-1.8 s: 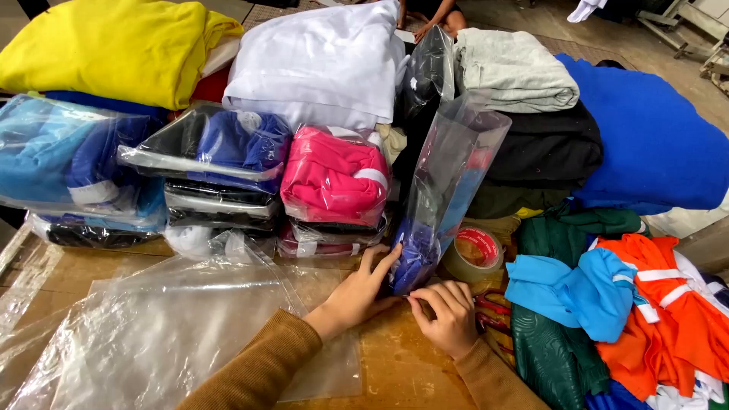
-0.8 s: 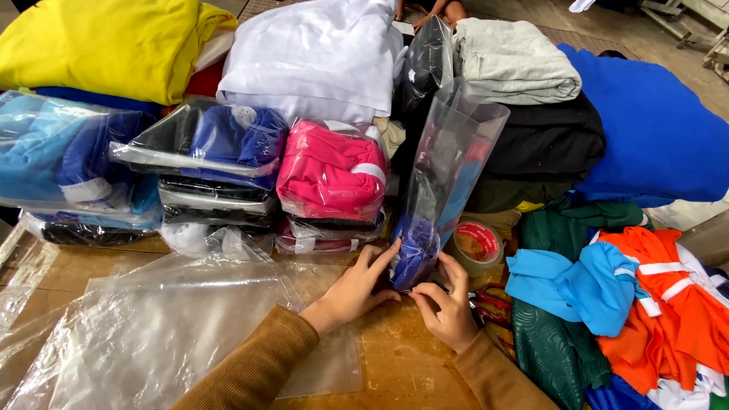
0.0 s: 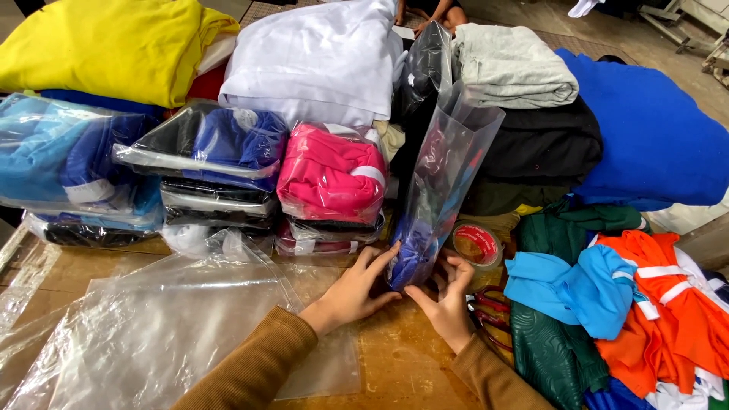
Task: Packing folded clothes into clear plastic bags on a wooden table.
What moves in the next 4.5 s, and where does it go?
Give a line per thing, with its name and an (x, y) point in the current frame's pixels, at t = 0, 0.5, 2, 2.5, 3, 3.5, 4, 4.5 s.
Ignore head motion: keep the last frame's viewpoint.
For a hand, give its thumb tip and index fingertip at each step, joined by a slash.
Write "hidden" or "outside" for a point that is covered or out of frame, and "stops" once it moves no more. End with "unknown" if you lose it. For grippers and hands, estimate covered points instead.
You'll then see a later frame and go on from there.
clear plastic bag: (439, 194) (421, 193) (377, 243) (368, 225) (372, 224) (353, 221) (370, 248) (538, 232)
folded royal blue garment: (411, 255) (402, 251) (333, 284) (328, 270) (327, 270) (318, 274) (315, 281) (437, 220)
folded dark green garment: hidden hidden (383, 285) (376, 268) (381, 269) (366, 263) (363, 313) (461, 289)
left hand: (399, 296)/(397, 244) (411, 275)/(383, 232) (334, 277)/(336, 249) (315, 247)/(326, 240) (301, 241)/(320, 240) (315, 262)/(317, 262) (284, 246)/(289, 245) (365, 363)/(347, 302)
right hand: (408, 290)/(446, 262) (439, 281)/(446, 259) (418, 267)/(407, 248) (410, 241)/(399, 233) (459, 233)/(432, 232) (416, 261)/(413, 226) (358, 354)/(370, 298) (426, 311)/(447, 295)

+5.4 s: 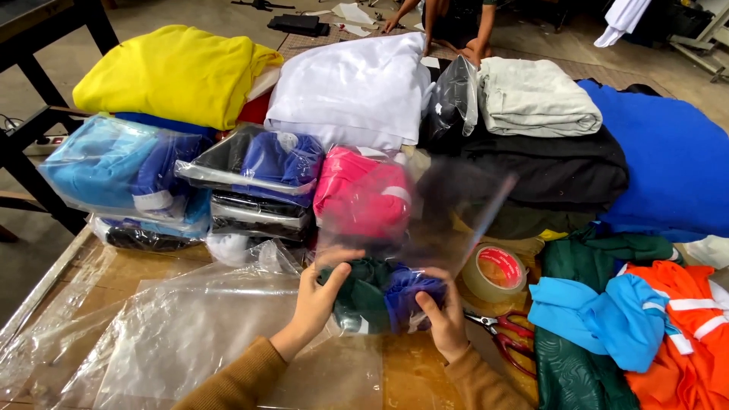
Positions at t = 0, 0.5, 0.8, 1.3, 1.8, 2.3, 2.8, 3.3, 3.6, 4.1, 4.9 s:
clear plastic bag: (396, 253) (394, 264) (393, 267) (393, 262) (399, 254) (392, 251) (394, 253) (388, 267) (433, 294) (472, 313) (399, 336)
folded royal blue garment: (412, 296) (410, 296) (410, 293) (412, 298) (416, 296) (409, 294) (405, 295) (411, 291) (407, 275) (397, 277) (351, 289)
folded dark green garment: (359, 294) (358, 296) (360, 292) (365, 298) (360, 293) (358, 295) (362, 296) (357, 291) (365, 297) (385, 328) (357, 329)
left hand: (348, 263)/(360, 256) (346, 265)/(354, 264) (349, 271)/(349, 259) (353, 265)/(367, 269) (339, 251)/(361, 252) (345, 259)/(357, 260) (353, 271)/(364, 269) (366, 308)/(360, 265) (376, 303)/(368, 270) (395, 380)/(405, 345) (372, 405)/(400, 358)
right hand: (420, 293)/(423, 275) (422, 283)/(422, 273) (428, 280)/(420, 277) (430, 273)/(418, 277) (453, 261)/(431, 260) (437, 268)/(421, 270) (434, 277)/(415, 276) (392, 318)/(426, 263) (397, 299)/(429, 251) (616, 221)/(628, 121) (505, 327)/(504, 303)

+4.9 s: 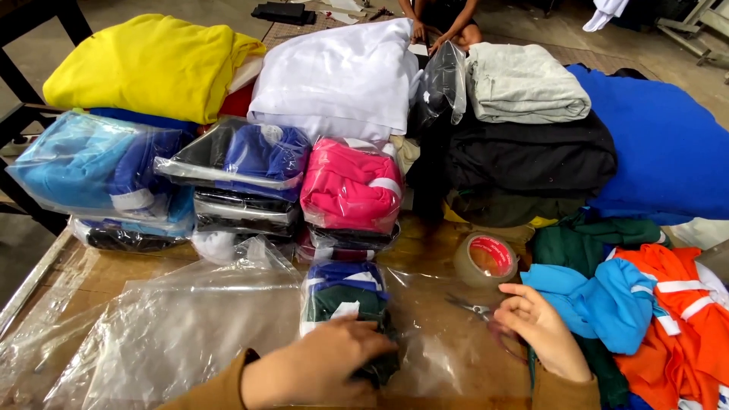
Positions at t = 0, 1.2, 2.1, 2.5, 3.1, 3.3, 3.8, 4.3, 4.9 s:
clear plastic bag: (393, 325) (372, 331) (369, 327) (372, 328) (370, 329) (369, 330) (365, 333) (362, 327) (366, 320)
folded dark green garment: (351, 319) (333, 340) (335, 338) (341, 336) (339, 334) (339, 335) (333, 338) (330, 335) (330, 331)
left hand: (368, 393)/(394, 346) (320, 297)/(314, 255) (318, 288)/(313, 260) (323, 292)/(329, 257) (323, 288)/(324, 258) (322, 289)/(323, 256) (320, 295)/(330, 266) (328, 302)/(332, 263) (316, 322)/(337, 292)
right hand: (498, 312)/(497, 288) (457, 375)/(435, 349) (355, 333)/(357, 286) (365, 310)/(372, 291) (366, 331)/(369, 288) (372, 371)/(376, 319) (363, 370)/(359, 310) (339, 358)/(353, 315) (349, 343)/(357, 319)

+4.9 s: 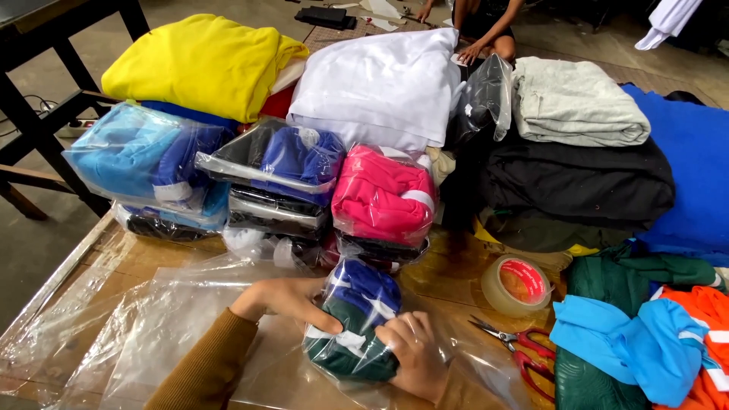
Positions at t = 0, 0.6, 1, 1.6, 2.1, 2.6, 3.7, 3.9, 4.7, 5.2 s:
folded royal blue garment: (364, 287) (365, 285) (365, 281) (366, 282) (363, 281) (368, 282) (371, 282) (370, 282) (360, 281) (370, 301)
folded dark green garment: (350, 342) (353, 341) (356, 341) (350, 339) (347, 338) (356, 344) (357, 341) (360, 340) (352, 337) (354, 359)
left hand: (337, 331)/(359, 301) (346, 313)/(352, 284) (347, 307)/(349, 280) (351, 316)/(364, 294) (348, 312)/(362, 291) (353, 312)/(365, 289) (356, 309)/(367, 289) (357, 311)/(369, 292) (354, 290)/(373, 277) (372, 357)/(386, 264)
right hand: (367, 356)/(377, 332) (376, 349)/(380, 333) (406, 330)/(396, 295) (375, 363)/(374, 315) (370, 350)/(368, 317) (399, 319)/(405, 281) (393, 346)/(408, 288) (375, 392)/(403, 295) (381, 356)/(382, 313) (392, 368)/(380, 336)

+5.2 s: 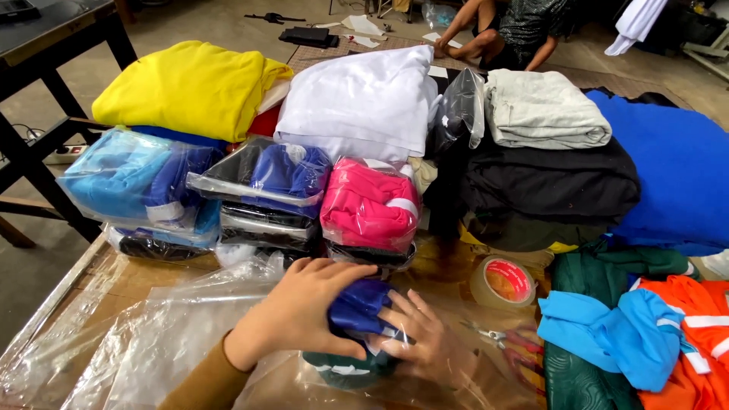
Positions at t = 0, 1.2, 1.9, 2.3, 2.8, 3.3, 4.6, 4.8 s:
clear plastic bag: (387, 335) (406, 240) (407, 266) (376, 329) (368, 348) stops
folded royal blue garment: (362, 307) (350, 280) (353, 288) (301, 326) (319, 359) stops
folded dark green garment: (347, 362) (404, 291) (409, 295) (361, 317) (347, 304) (341, 305) (346, 306) (348, 307)
left hand: (366, 361)/(375, 270) (355, 298)/(337, 269) (368, 325)/(344, 272) (313, 364)/(328, 342) (333, 351)/(322, 297) (305, 284)/(300, 279) (304, 288)/(314, 276) (306, 289)/(314, 277)
right hand: (386, 372)/(373, 342) (398, 322)/(418, 280) (409, 321)/(418, 289) (432, 313)/(413, 302) (484, 323)/(474, 334) (475, 332)/(479, 312) (484, 331)/(454, 320) (411, 351)/(395, 327)

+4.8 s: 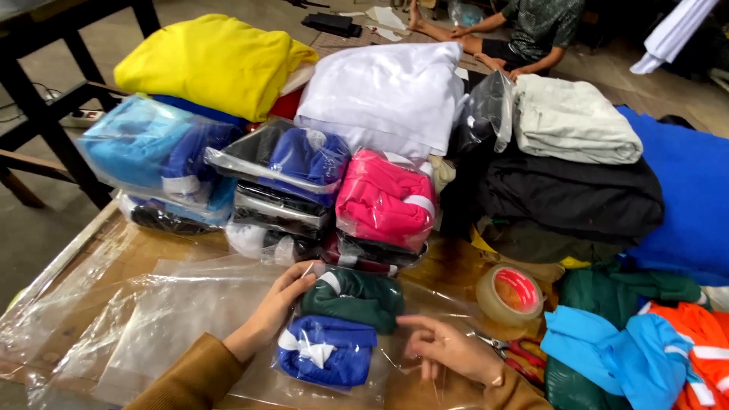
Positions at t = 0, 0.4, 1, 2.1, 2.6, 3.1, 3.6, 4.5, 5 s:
clear plastic bag: (364, 339) (365, 335) (377, 336) (369, 333) (366, 338) (363, 329) (365, 329) stops
folded royal blue garment: (327, 351) (327, 351) (354, 349) (340, 351) (329, 351) (329, 351) (329, 351) (338, 347) (328, 345)
folded dark green garment: (353, 298) (349, 299) (376, 303) (358, 298) (356, 308) (358, 314) (359, 312) (351, 306) (342, 300)
right hand: (413, 349)/(398, 323) (370, 333)/(357, 317) (401, 344)/(391, 310) (399, 371)/(397, 336) (392, 369)/(394, 313) (384, 335)/(366, 320) (370, 349)/(358, 330) (380, 338)/(370, 326) (381, 337)/(376, 304)

